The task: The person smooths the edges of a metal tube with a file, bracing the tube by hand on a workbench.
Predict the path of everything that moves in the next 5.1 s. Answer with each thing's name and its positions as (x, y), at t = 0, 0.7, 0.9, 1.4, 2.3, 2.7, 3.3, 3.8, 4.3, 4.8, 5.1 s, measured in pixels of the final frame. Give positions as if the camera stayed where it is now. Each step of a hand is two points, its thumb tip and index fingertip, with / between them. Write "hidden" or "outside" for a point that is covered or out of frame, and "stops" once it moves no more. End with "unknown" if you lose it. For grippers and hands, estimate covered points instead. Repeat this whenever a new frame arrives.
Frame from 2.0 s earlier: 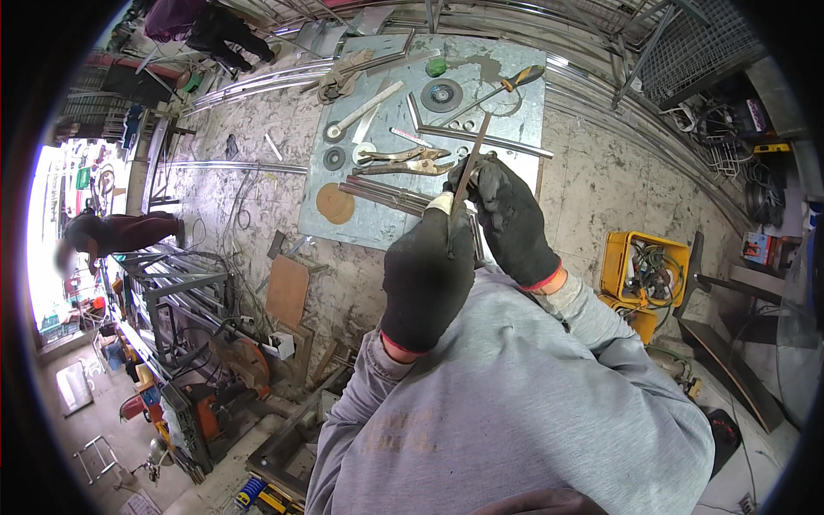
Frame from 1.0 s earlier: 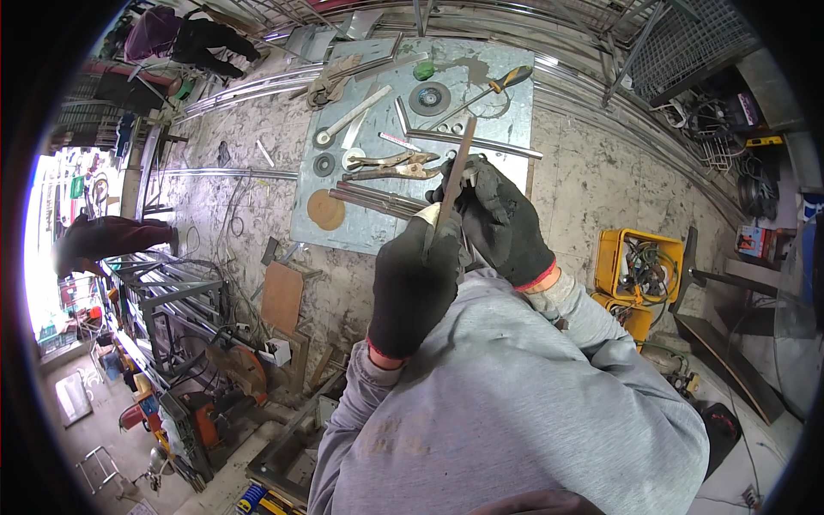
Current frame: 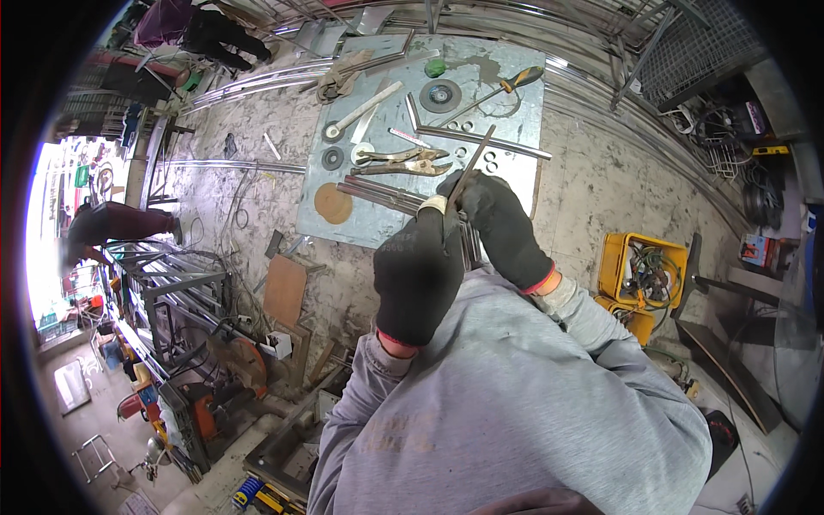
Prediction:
flat metal file: (460, 187) (456, 186) (457, 182) (459, 184) (460, 191) (378, 185) (391, 205) (421, 198) (438, 192) (442, 220) (452, 218)
short metal tube ring: (473, 182) (465, 182) (466, 184) (469, 189) (482, 176) (488, 170) (476, 174) (472, 179) (472, 178) (487, 168) (492, 167)
left hand: (454, 225)/(438, 230) (455, 226)/(444, 216) (453, 228)/(442, 214) (453, 232)/(445, 232) (452, 234)/(440, 235) (387, 227)/(406, 239) (387, 229)/(414, 239) (428, 245)/(432, 249) (439, 243)/(439, 253) (435, 265)/(438, 253) (442, 263)/(438, 262)
right hand: (469, 199)/(457, 189) (475, 186)/(458, 174) (467, 198)/(460, 175) (495, 181)/(462, 183) (471, 200)/(456, 180) (517, 171)/(474, 153) (506, 179)/(472, 154) (479, 185)/(459, 165) (486, 185)/(460, 160) (506, 169)/(474, 151) (517, 168)/(470, 158)

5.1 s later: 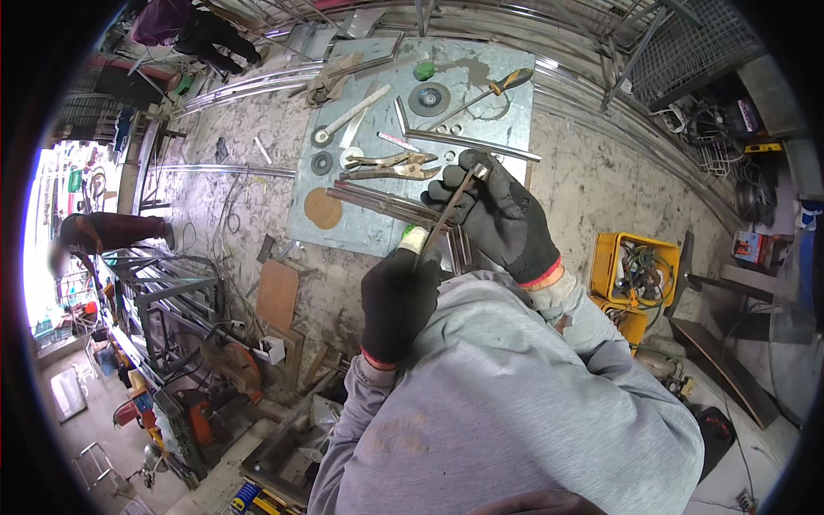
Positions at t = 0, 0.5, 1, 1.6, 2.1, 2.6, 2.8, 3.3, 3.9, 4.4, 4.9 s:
flat metal file: (440, 223) (447, 226) (452, 218) (442, 208) (439, 203) (441, 198) (445, 199) (448, 196) (402, 229) (449, 233) (449, 228)
short metal tube ring: (480, 171) (467, 184) (480, 170) (460, 182) hidden hidden hidden hidden (483, 165) (491, 180) (476, 176)
left hand: (431, 267)/(428, 267) (435, 256)/(432, 255) (436, 254)/(441, 254) (427, 255)/(433, 245) (427, 239)/(427, 230) (426, 234)/(420, 222) (431, 232)/(424, 219) (426, 235)/(425, 232) (416, 260)/(423, 252) (431, 278)/(440, 254) (435, 266)/(432, 267)
right hand: (505, 172)/(458, 162) (500, 181)/(452, 170) (501, 168)/(456, 159) (476, 185)/(442, 166) (450, 194)/(434, 183) (438, 204)/(430, 182) (449, 198)/(433, 176) (469, 186)/(443, 169) (513, 164)/(464, 144) (479, 193)/(467, 152) (503, 180)/(453, 158)

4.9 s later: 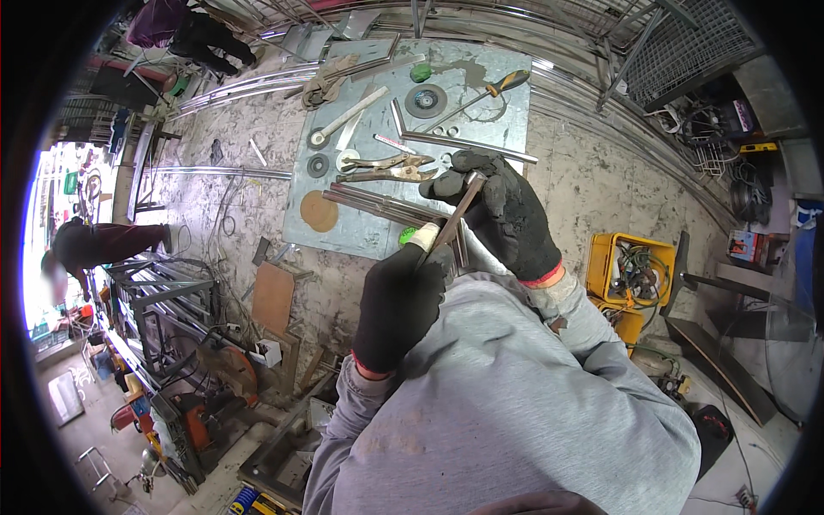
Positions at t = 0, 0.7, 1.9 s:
right hand: (503, 183)/(453, 160) (496, 185)/(452, 161) (477, 195)/(448, 179)

